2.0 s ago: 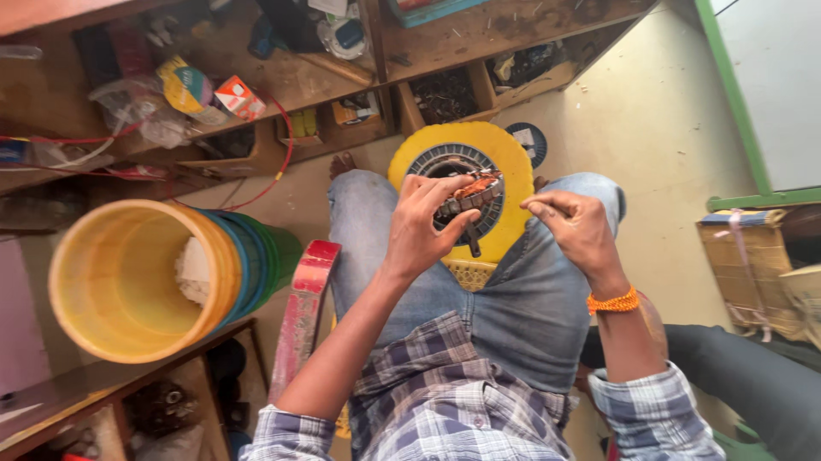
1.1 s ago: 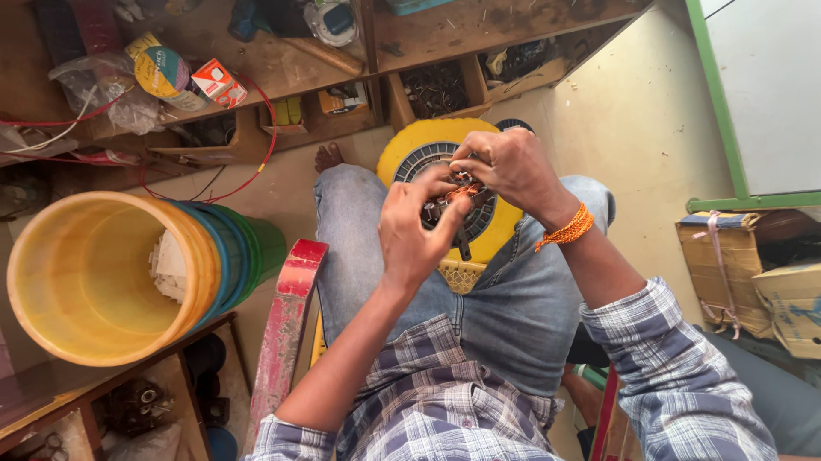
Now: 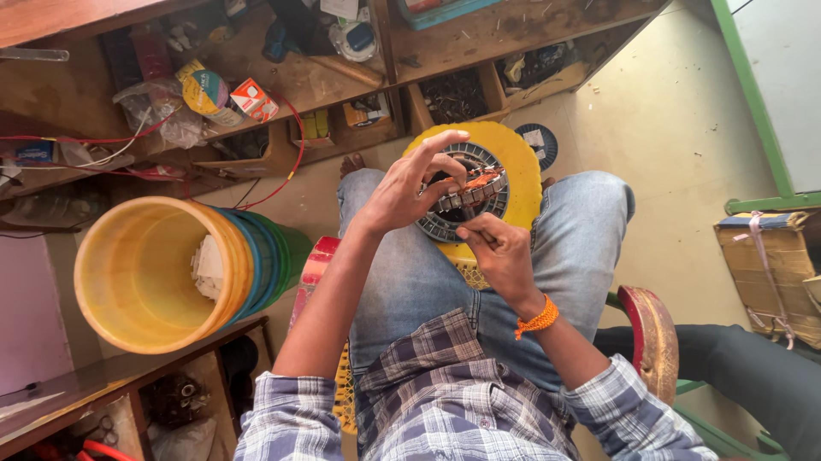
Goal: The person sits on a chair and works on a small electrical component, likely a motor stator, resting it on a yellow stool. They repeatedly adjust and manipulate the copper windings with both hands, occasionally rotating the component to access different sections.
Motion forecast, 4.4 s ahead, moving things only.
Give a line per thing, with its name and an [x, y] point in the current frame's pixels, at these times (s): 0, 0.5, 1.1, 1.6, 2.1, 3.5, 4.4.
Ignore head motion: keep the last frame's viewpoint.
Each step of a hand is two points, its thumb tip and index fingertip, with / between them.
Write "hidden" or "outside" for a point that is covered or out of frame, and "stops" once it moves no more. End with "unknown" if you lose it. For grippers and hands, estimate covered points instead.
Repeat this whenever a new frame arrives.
motor stator with copper windings: [467, 192] [467, 185] [472, 178] [466, 188] [472, 188] [445, 195] [437, 193]
left hand: [454, 188]/[459, 130] [460, 192]/[465, 150] [476, 198]/[466, 167] [476, 200]/[465, 171] [482, 167]/[441, 109] [468, 176]/[476, 163] [458, 165]/[465, 161]
right hand: [461, 231]/[465, 234] [493, 222]/[493, 225] [519, 185]/[519, 177] [473, 159]/[479, 154] [479, 156]/[484, 153] [458, 155]/[470, 153] [451, 147]/[466, 150]

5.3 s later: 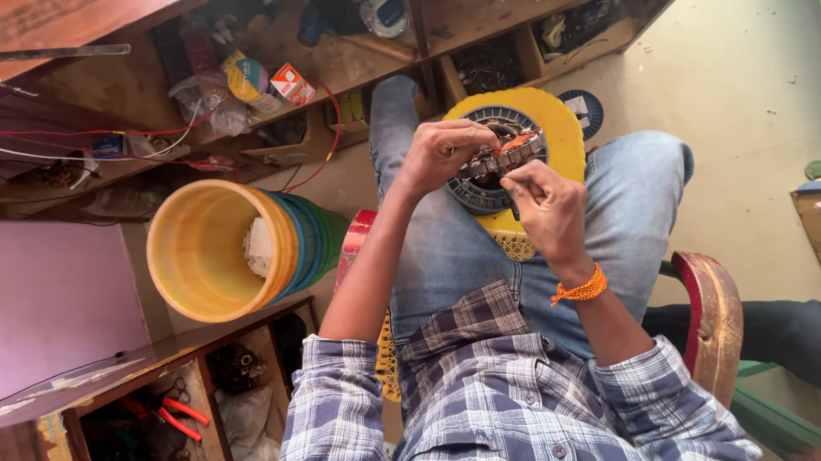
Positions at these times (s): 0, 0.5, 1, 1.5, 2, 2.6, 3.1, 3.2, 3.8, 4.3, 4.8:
motor stator with copper windings: [502, 155] [526, 148] [521, 150] [521, 141] [520, 139] [523, 145] [528, 146] [529, 144] [521, 122] [523, 130] [529, 139]
left hand: [481, 147]/[495, 140] [532, 171]/[518, 129] [532, 162]/[519, 131] [530, 116]/[482, 47] [505, 133]/[491, 57] [509, 161]/[508, 119] [541, 160]/[526, 131] [542, 159]/[526, 131] [542, 125]/[514, 92] [513, 123]/[500, 40] [510, 141]/[508, 102]
right hand: [507, 180]/[512, 182] [558, 165]/[564, 165] [534, 131]/[537, 126] [531, 105]/[537, 99] [529, 166]/[531, 160] [560, 177]/[559, 173] [592, 120]/[598, 119] [568, 109]/[577, 105] [509, 81]/[523, 76] [542, 126]/[551, 126] [549, 169]/[550, 169]

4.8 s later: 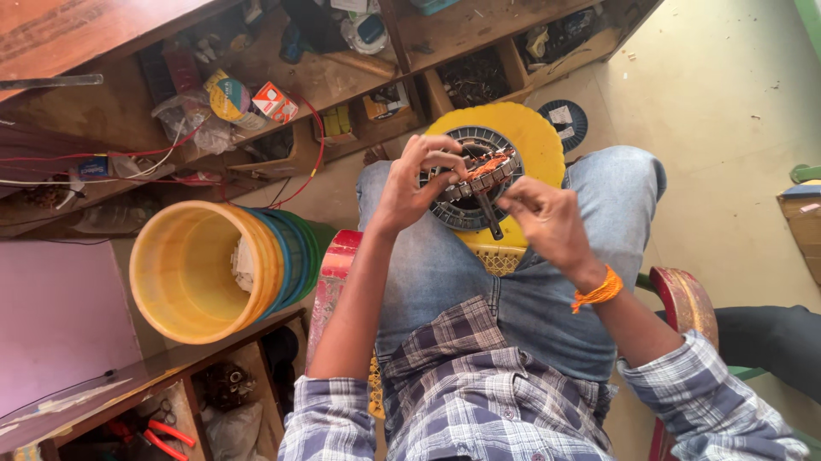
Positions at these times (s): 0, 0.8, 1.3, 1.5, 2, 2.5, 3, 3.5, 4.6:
left hand: [460, 176]/[455, 141] [499, 196]/[492, 158] [495, 194]/[493, 148] [494, 176]/[491, 136] [483, 144]/[472, 75] [462, 171]/[454, 99] [484, 188]/[481, 145] [487, 190]/[476, 161] [465, 163]/[458, 87]
right hand: [500, 202]/[502, 202] [508, 157]/[511, 152] [489, 135]/[494, 128] [489, 126]/[496, 120] [498, 149]/[508, 145] [481, 220]/[483, 222] [524, 199]/[523, 195] [491, 146]/[491, 142] [471, 195]/[476, 188]

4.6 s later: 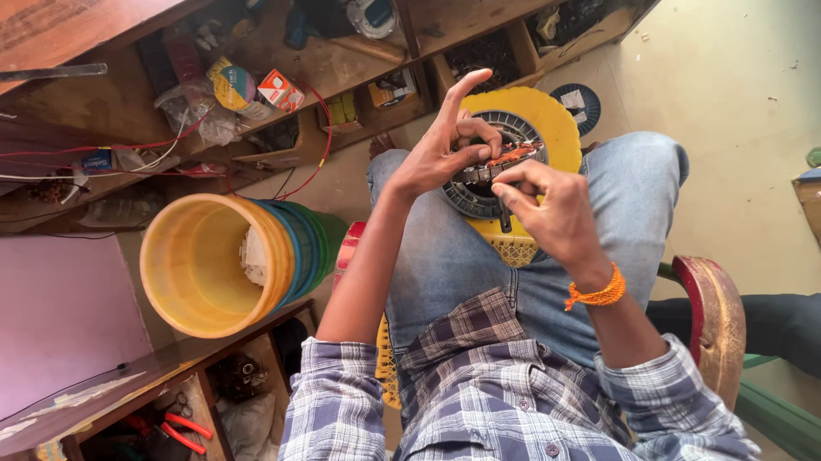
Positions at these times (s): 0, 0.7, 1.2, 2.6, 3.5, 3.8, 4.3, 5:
left hand: [492, 155]/[485, 74] [515, 182]/[508, 149] [513, 186]/[503, 157] [518, 137]/[488, 67] [486, 167]/[493, 94] [489, 185]/[490, 145] [516, 182]/[505, 153] [520, 139]/[496, 91]
right hand: [500, 188]/[504, 181] [574, 176]/[576, 171] [519, 131]/[516, 128] [517, 114]/[532, 109] [527, 204]/[530, 210] [556, 180]/[558, 179] [527, 136]/[529, 134] [523, 125]/[528, 119]

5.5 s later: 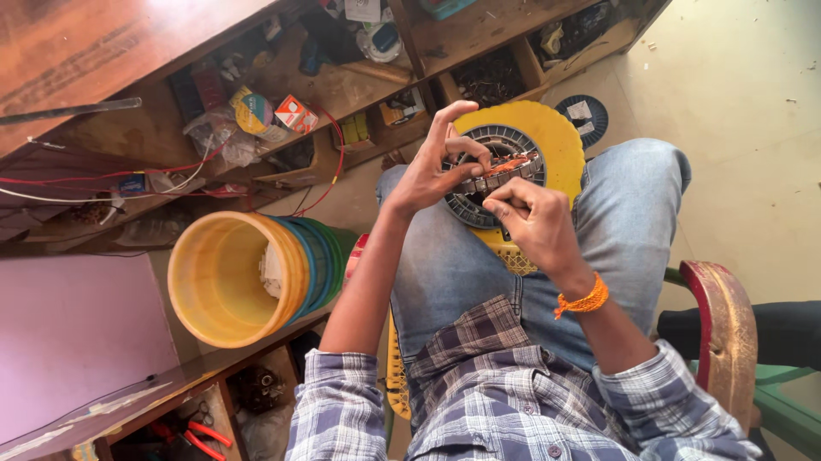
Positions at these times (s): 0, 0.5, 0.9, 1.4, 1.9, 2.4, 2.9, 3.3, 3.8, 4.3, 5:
motor stator with copper windings: [495, 173] [502, 174] [502, 175] [492, 177] [495, 178] [500, 173] [500, 170] [507, 167] [502, 175] [500, 166] [506, 160]
left hand: [484, 172]/[473, 105] [502, 195]/[497, 143] [512, 191]/[504, 160] [508, 175]/[468, 145] [488, 167]/[477, 98] [484, 171]/[478, 109] [482, 171]/[478, 120] [511, 191]/[508, 155] [509, 189]/[497, 154] [504, 151]/[463, 94] [487, 158]/[478, 83]
right hand: [490, 204]/[495, 203] [554, 190]/[558, 188] [529, 142]/[536, 139] [491, 145]/[500, 137] [506, 165]/[511, 161] [496, 203]/[502, 205] [494, 214]/[493, 211] [544, 190]/[548, 191] [514, 154]/[514, 150] [506, 141]/[510, 131] [504, 191]/[506, 186]

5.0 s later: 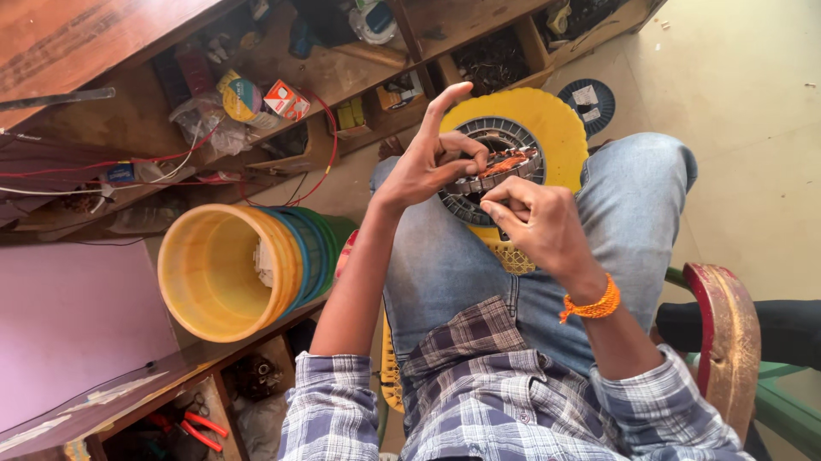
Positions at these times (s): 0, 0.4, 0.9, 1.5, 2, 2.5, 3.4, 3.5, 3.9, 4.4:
motor stator with copper windings: [493, 170] [488, 178] [496, 178] [483, 185] [486, 183] [484, 184] [485, 185] [482, 186] [484, 175] [487, 174]
left hand: [473, 168]/[463, 88] [475, 181]/[472, 114] [503, 195]/[490, 164] [505, 182]/[452, 141] [483, 167]/[461, 90] [471, 186]/[468, 113] [491, 201]/[482, 169] [491, 201]/[482, 169] [501, 157]/[462, 85] [469, 173]/[462, 88]
right hand: [490, 206]/[491, 200] [526, 213]/[526, 214] [545, 167]/[548, 161] [492, 149]/[492, 144] [505, 157]/[510, 155] [490, 228]/[494, 234] [494, 165]/[498, 162] [490, 161]/[494, 159] [489, 148]/[505, 142] [476, 206]/[484, 206]

